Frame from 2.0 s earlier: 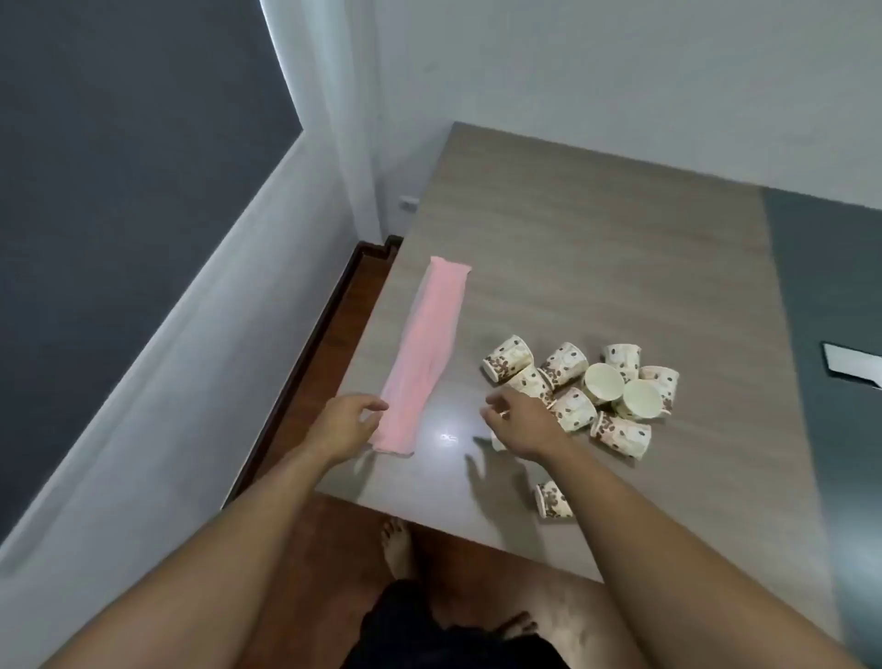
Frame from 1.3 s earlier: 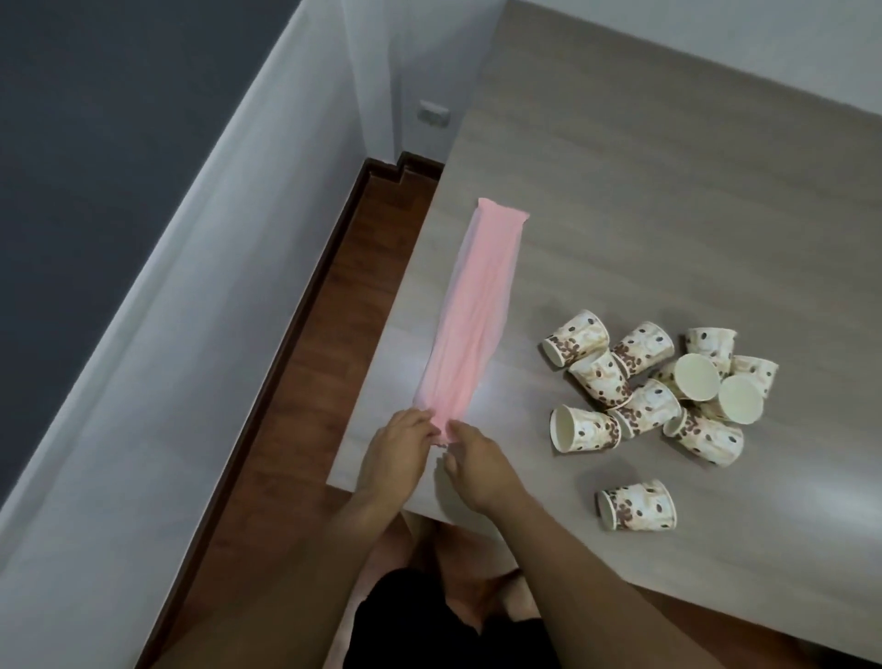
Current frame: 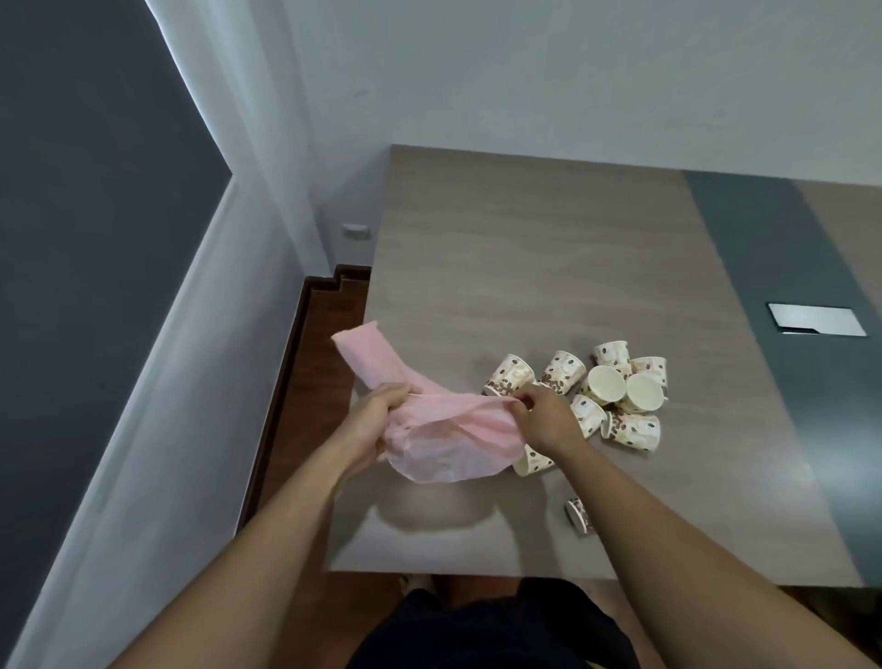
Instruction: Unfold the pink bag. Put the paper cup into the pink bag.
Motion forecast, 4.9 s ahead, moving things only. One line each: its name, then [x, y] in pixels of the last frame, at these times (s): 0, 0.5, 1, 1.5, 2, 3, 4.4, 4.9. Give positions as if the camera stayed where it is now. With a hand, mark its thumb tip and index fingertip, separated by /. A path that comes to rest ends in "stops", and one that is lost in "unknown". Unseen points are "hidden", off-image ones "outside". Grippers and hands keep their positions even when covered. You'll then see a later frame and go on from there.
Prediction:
pink plastic bag: [434, 425] [441, 442] [445, 472] [467, 438] [489, 426] [496, 462] [565, 412] [583, 411]
patterned paper cup: [535, 459] [535, 459] [537, 450] [531, 374] hidden hidden hidden hidden
patterned paper cup: [580, 515] [580, 515] [580, 515] [580, 515] [580, 515] [588, 450] hidden hidden
patterned paper cup: [641, 393] [641, 393] [641, 393] [641, 393] [641, 393] [641, 393] [649, 389] [620, 380]
left hand: [408, 390]/[421, 393] [419, 392]/[426, 429] [416, 419]/[433, 424] [433, 375]/[434, 403] [474, 357]/[481, 386] [477, 379]/[473, 413] [535, 359]/[538, 390] [551, 356]/[565, 387]
right hand: [512, 404]/[509, 407] [513, 408]/[522, 423] [517, 470]/[514, 442] [557, 380]/[561, 408] [511, 391]/[505, 402] [606, 424]/[601, 441] [643, 412]/[634, 414] [644, 365]/[648, 372]

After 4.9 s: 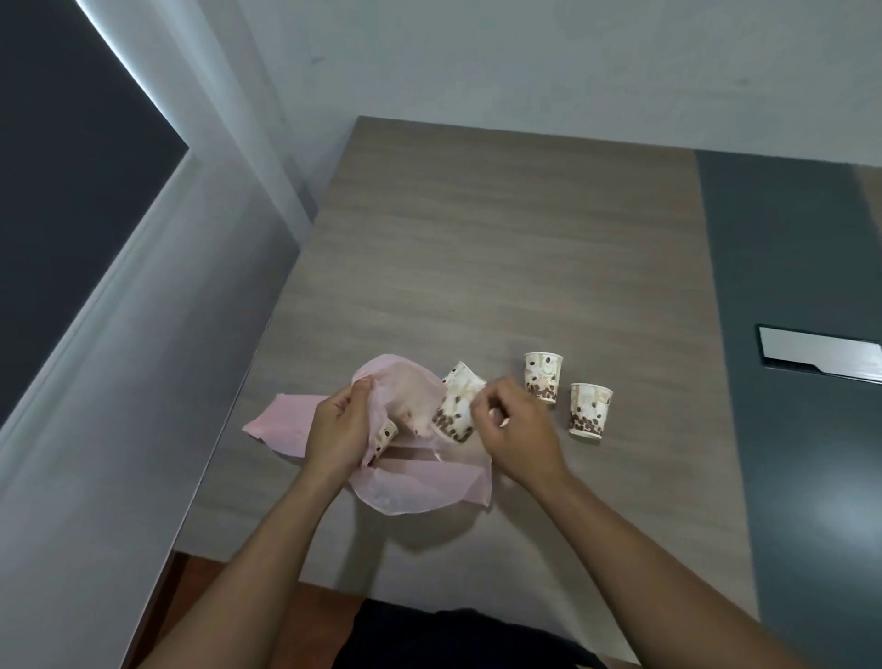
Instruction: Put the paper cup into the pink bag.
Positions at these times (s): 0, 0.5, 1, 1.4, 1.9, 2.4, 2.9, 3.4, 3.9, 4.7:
pink plastic bag: [402, 441] [414, 446] [423, 454] [408, 462] [383, 466] [427, 477] [455, 477] [441, 461] [384, 453] [289, 446]
patterned paper cup: [460, 411] [403, 459] [422, 461] [417, 469] hidden hidden hidden hidden hidden hidden
patterned paper cup: [516, 461] [516, 461] [516, 461] [526, 454] [404, 486] hidden hidden hidden hidden hidden
patterned paper cup: [590, 411] [590, 411] [590, 411] [590, 411] [590, 411] [590, 411] [698, 485] [640, 468] [523, 440] hidden
left hand: [362, 378]/[380, 413] [387, 386]/[414, 419] [385, 387]/[402, 419] [365, 397]/[377, 424] [374, 409]/[388, 436] [432, 411]/[448, 438] [458, 422]/[466, 448] [414, 394]/[421, 419] [347, 376]/[363, 398] [255, 366]/[281, 394]
right hand: [482, 399]/[483, 408] [407, 476]/[400, 485] [536, 441]/[548, 443] [545, 453]/[540, 464] [411, 492]/[412, 504] [580, 473]/[586, 463] [665, 502]/[716, 466] [623, 484]/[660, 458] [545, 429]/[517, 437] [432, 404]/[416, 410]

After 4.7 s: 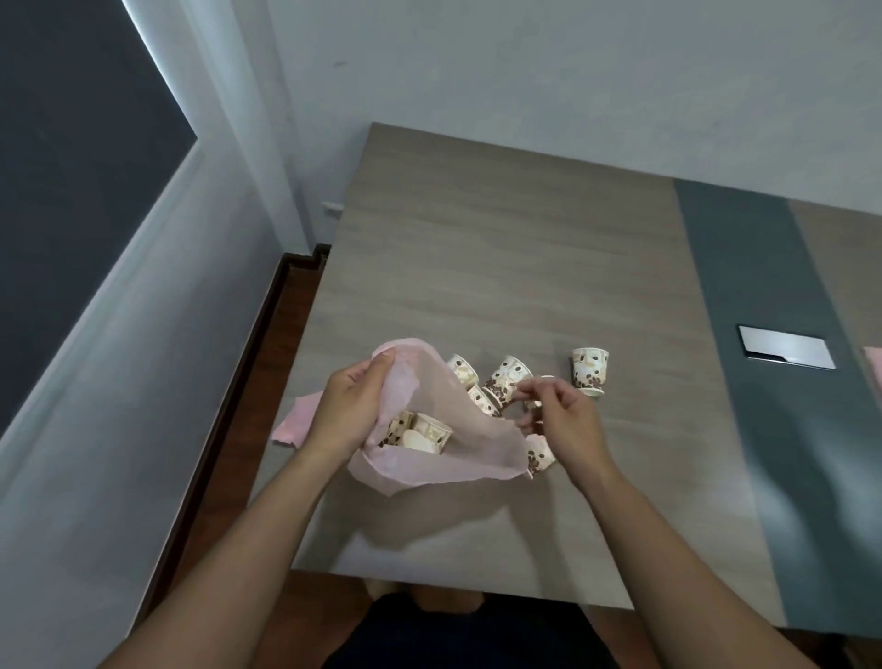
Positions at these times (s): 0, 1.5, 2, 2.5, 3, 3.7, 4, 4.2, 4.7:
pink plastic bag: [420, 428] [401, 430] [414, 440] [429, 438] [426, 425] [428, 388] [424, 404] [434, 409] [426, 427]
patterned paper cup: [539, 452] [418, 432] [425, 443] [431, 435] [431, 431] hidden hidden hidden hidden
patterned paper cup: [543, 390] [543, 390] [543, 390] [550, 400] [526, 397] [476, 402] [449, 405] [450, 411] hidden
left hand: [386, 350]/[403, 379] [385, 352]/[387, 409] [389, 350]/[394, 396] [394, 355]/[410, 391] [377, 342]/[389, 369] [407, 317]/[429, 338] [390, 335]/[415, 349] [384, 345]/[399, 372] [343, 400]/[366, 380]
right hand: [538, 386]/[522, 392] [398, 455]/[392, 460] [459, 408]/[459, 424] [535, 436]/[533, 438] [562, 364]/[549, 390] [400, 411]/[398, 418] [456, 367]/[451, 389] [499, 355]/[490, 371] [481, 404]/[488, 387]

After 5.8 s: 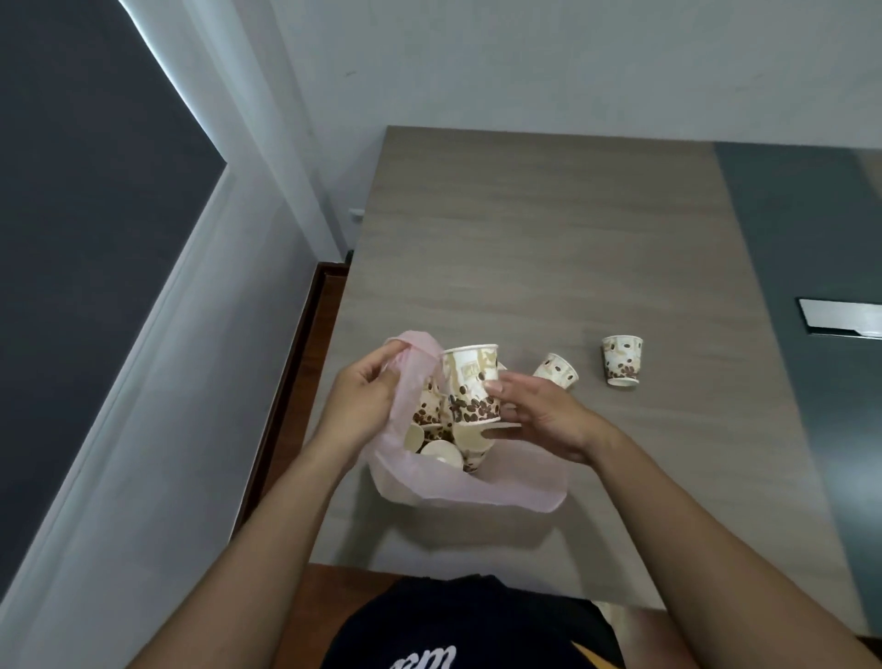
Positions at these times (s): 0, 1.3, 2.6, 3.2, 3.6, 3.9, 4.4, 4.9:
pink plastic bag: [448, 444] [464, 442] [431, 442] [448, 426] [488, 402] [503, 389] [500, 383] [513, 389]
patterned paper cup: [480, 363] [480, 363] [430, 421] hidden hidden hidden hidden hidden
patterned paper cup: [555, 372] [555, 372] [555, 372] [555, 372] [555, 372] [555, 372] [554, 356] [519, 315]
left hand: [395, 363]/[408, 336] [395, 375]/[412, 351] [404, 358]/[410, 327] [413, 338]/[422, 307] [451, 308]/[463, 283] [455, 309]/[469, 279] [441, 306]/[456, 280] [467, 293]/[480, 269]
right hand: [485, 388]/[471, 389] [525, 377]/[521, 384] [457, 410]/[448, 429] [492, 380]/[478, 391] [565, 356]/[558, 358] [557, 372]/[553, 371] [552, 375]/[550, 375] [554, 313]/[531, 339]

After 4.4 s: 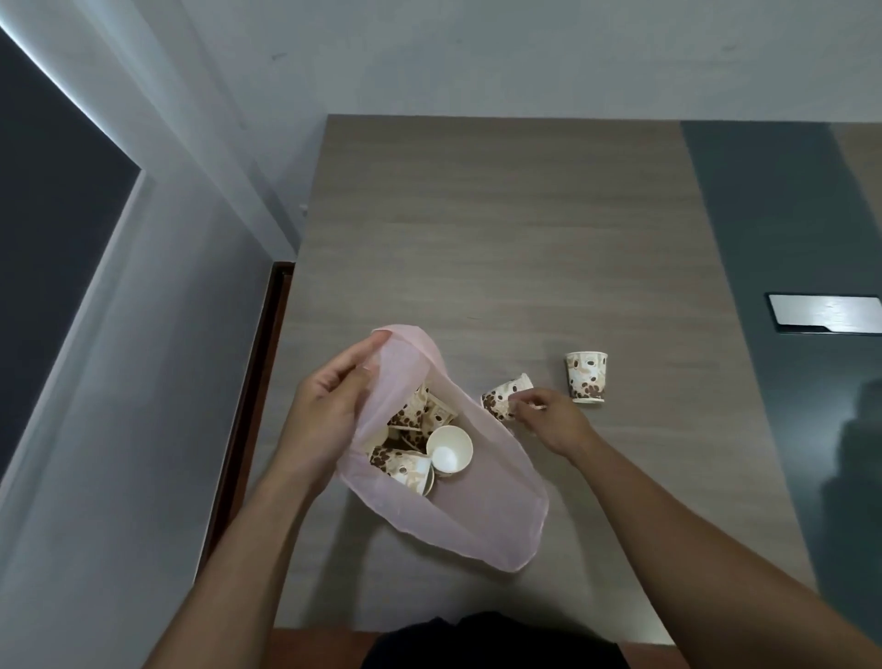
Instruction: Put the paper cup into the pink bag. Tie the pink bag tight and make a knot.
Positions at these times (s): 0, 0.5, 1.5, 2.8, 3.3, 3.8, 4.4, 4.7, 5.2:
pink plastic bag: [438, 452] [452, 460] [497, 405] [487, 413] [425, 437] [390, 411] [364, 402] [362, 412] [379, 415]
patterned paper cup: [507, 397] [440, 394] [490, 386] hidden hidden hidden hidden hidden hidden
patterned paper cup: [587, 377] [587, 377] [587, 377] [475, 373] [450, 395] hidden hidden hidden hidden
left hand: [367, 364]/[383, 333] [396, 349]/[409, 319] [449, 321]/[470, 294] [425, 337]/[440, 299] [371, 355]/[368, 295] [215, 353]/[250, 309] [166, 336]/[201, 331] [167, 303]/[203, 323] [241, 405]/[256, 346]
right hand: [511, 407]/[508, 407] [496, 368]/[472, 397] [549, 351]/[531, 359] [524, 380]/[508, 391] [456, 384]/[466, 371] [487, 378]/[529, 407] [512, 377]/[552, 384] [530, 362]/[567, 378] [566, 388]/[579, 383]

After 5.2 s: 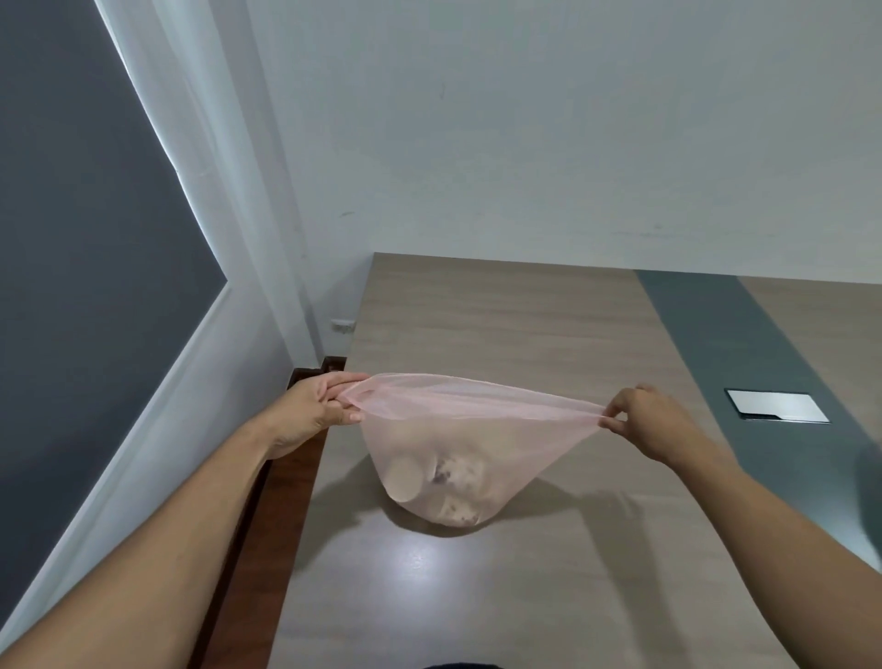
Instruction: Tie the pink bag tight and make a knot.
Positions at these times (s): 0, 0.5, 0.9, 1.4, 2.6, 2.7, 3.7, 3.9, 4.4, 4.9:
pink plastic bag: [459, 441] [476, 432] [480, 420] [468, 490] [459, 464] [459, 469] [466, 477] [479, 486] [474, 532] [475, 525]
left hand: [361, 425]/[370, 385] [354, 355]/[365, 360] [429, 335]/[427, 365] [528, 450]/[502, 426] [450, 327]/[477, 314] [449, 327]/[471, 312] [401, 340]/[425, 389] [401, 356]/[463, 398] [490, 403]/[498, 419] [487, 407]/[503, 397]
right hand: [596, 422]/[605, 421] [615, 388]/[615, 404] [611, 369]/[612, 371] [525, 356]/[527, 367] [470, 402]/[469, 404] [470, 400]/[471, 407] [532, 373]/[519, 393] [539, 370]/[522, 385] [500, 424]/[488, 434] [464, 451]/[471, 451]

